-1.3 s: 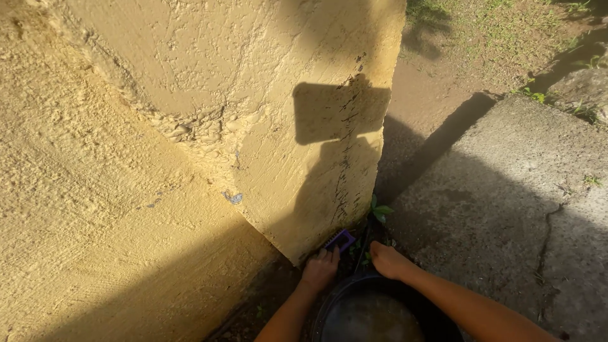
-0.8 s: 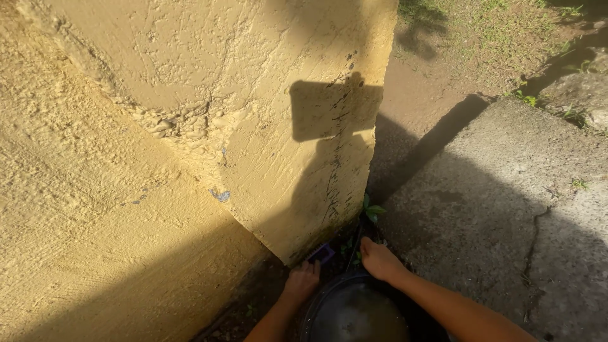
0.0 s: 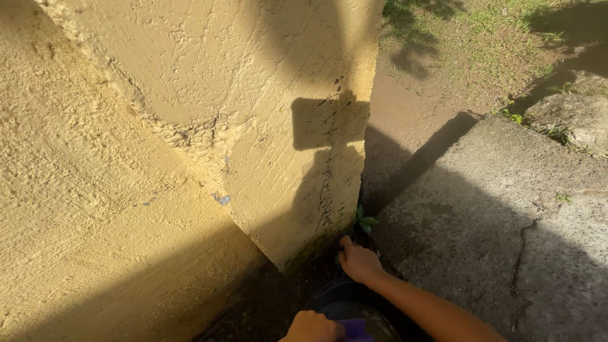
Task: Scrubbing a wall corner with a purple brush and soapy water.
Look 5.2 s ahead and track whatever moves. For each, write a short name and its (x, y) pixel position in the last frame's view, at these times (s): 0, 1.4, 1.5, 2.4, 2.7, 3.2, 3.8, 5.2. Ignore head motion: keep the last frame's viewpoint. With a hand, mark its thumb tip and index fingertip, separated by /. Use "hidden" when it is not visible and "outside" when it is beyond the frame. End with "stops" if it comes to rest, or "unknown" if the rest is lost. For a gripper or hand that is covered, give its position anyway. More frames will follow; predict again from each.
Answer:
purple scrub brush: (351, 330) (331, 236) (304, 269) (306, 258) (300, 269) (308, 250) (319, 224) (311, 265)
left hand: (332, 330)/(322, 329) (321, 260)/(321, 250) (301, 280)/(302, 274) (302, 274)/(302, 263) (298, 283)/(296, 276) outside (320, 246)/(313, 241) (312, 275)/(314, 262)
right hand: (341, 251)/(343, 244) (363, 244)/(368, 217) (362, 244)/(367, 218) (358, 246)/(349, 231) (357, 246)/(347, 235) (343, 246)/(337, 247) (340, 249)/(333, 237) (361, 247)/(360, 229)

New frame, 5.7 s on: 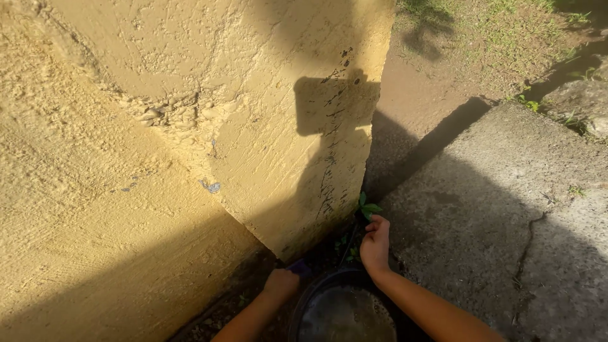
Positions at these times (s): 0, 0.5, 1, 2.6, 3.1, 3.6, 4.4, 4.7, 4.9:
purple scrub brush: (297, 270) (368, 339) (363, 206) hidden (345, 252) (373, 337) (370, 204) (373, 228) (375, 248)
left hand: (294, 281)/(289, 282) outside (365, 230)/(360, 230) (355, 249)/(353, 248) (344, 288)/(339, 280) (357, 340)/(358, 339) (363, 230)/(365, 218) (362, 236)/(360, 234) (361, 245)/(360, 239)
right hand: (369, 231)/(370, 212) (354, 229)/(351, 224) (377, 228)/(392, 222) (388, 237)/(399, 216) (380, 229)/(383, 214) (365, 235)/(361, 228) (385, 254)/(399, 232) (388, 251)/(390, 229) (390, 250)/(390, 230)

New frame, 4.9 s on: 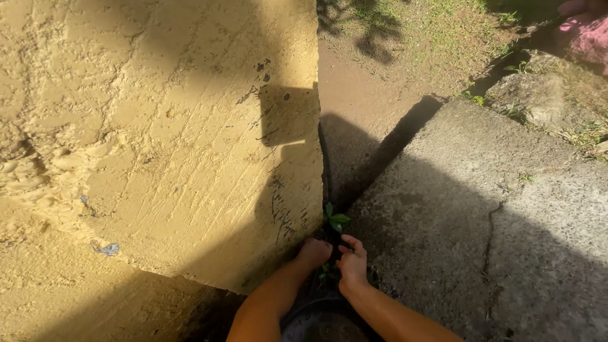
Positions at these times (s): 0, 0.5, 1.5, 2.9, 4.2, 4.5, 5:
purple scrub brush: (332, 254) (338, 326) (293, 224) (308, 337) (285, 258) outside (212, 321)
left hand: (324, 251)/(323, 245) outside/(330, 327) (299, 243)/(294, 233) outside/(295, 338) (282, 275)/(281, 269) outside outside
right hand: (346, 254)/(346, 233) (337, 249)/(335, 228) (320, 258)/(317, 258) (318, 253)/(315, 254) (309, 270)/(317, 268) (309, 310)/(311, 291) outside

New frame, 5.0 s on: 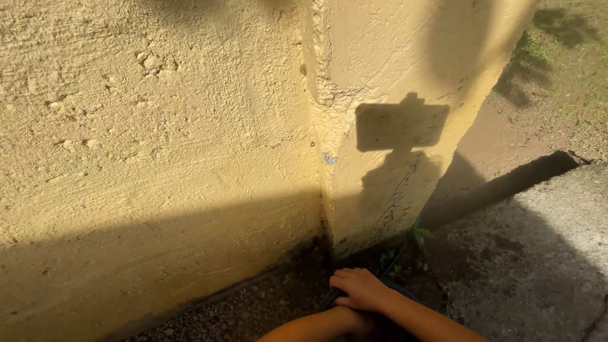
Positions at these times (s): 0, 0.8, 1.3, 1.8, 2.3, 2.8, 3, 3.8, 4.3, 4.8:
purple scrub brush: (333, 253) (315, 192) (317, 240) (361, 302) (375, 339) (409, 185) (387, 204) (381, 206) (392, 207) (405, 208)
left hand: (368, 331)/(366, 331) (326, 200)/(300, 177) (321, 245)/(310, 231) (350, 314)/(357, 307) (373, 338)/(383, 336) (409, 217)/(405, 206) (386, 220)/(385, 206) (381, 222)/(378, 212) (360, 329)/(357, 326) (393, 224)/(397, 210)
right hand: (340, 299)/(337, 284) (359, 289)/(368, 269) (360, 286)/(369, 265) (363, 284)/(363, 264) (361, 279)/(371, 256) (363, 279)/(368, 257) (362, 280)/(371, 266) (365, 274)/(371, 256) (368, 306)/(367, 301) (404, 243)/(404, 238)

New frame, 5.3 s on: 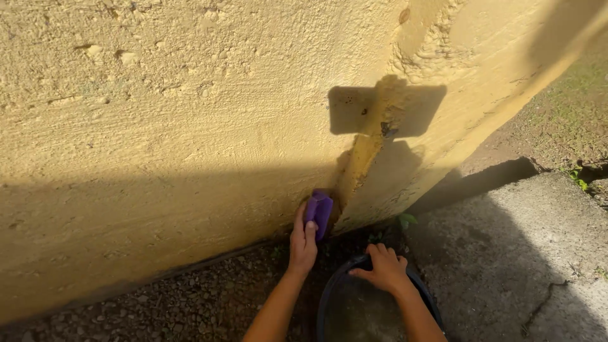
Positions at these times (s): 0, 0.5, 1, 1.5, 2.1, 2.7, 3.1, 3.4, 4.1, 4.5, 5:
purple scrub brush: (318, 214) (335, 219) (344, 200) (377, 270) (384, 273) (322, 221) (321, 238) (340, 239) (333, 242) (353, 324) (326, 229)
left hand: (319, 224)/(310, 207) (341, 227)/(332, 214) (350, 215)/(342, 200) (362, 305)/(371, 267) (372, 309)/(367, 270) (323, 230)/(326, 213) (322, 237)/(324, 226) (333, 227)/(337, 220) (334, 232)/(339, 221) (362, 304)/(364, 295) (323, 237)/(317, 222)
right hand: (351, 275)/(368, 254) (353, 270)/(367, 254) (355, 268)/(366, 250) (374, 264)/(386, 243) (378, 259)/(393, 254) (361, 237)/(358, 228) (361, 236)/(355, 236) (361, 237)/(355, 237) (363, 262)/(371, 244) (358, 298)/(356, 296) (346, 224)/(353, 218)

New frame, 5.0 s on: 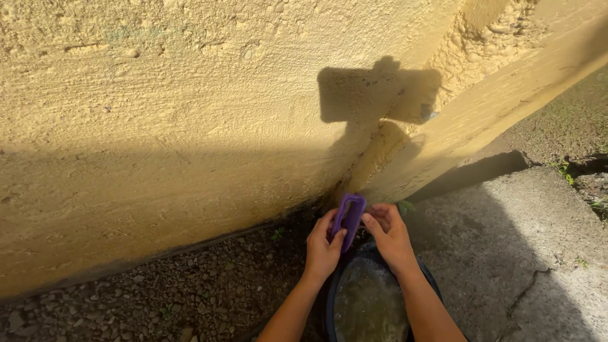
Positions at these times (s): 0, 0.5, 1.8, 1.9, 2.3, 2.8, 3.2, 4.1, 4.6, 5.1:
purple scrub brush: (348, 220) (326, 217) (327, 226) (323, 236) (328, 228) (346, 241) (369, 315) (328, 219) (321, 224) (347, 237)
left hand: (344, 229)/(338, 212) (327, 222)/(322, 215) (335, 221)/(328, 224) (331, 227)/(327, 234) (332, 216)/(328, 218) (348, 246)/(346, 231) (374, 288)/(372, 283) (334, 224)/(326, 218) (332, 229)/(324, 229) (344, 265)/(344, 240)
right hand: (370, 217)/(376, 211) (375, 227)/(371, 222) (375, 231)/(368, 226) (376, 230)/(369, 225) (375, 234)/(367, 230) (362, 268)/(374, 240) (365, 327)/(356, 311) (373, 224)/(382, 210) (371, 223)/(375, 214) (356, 246)/(365, 225)

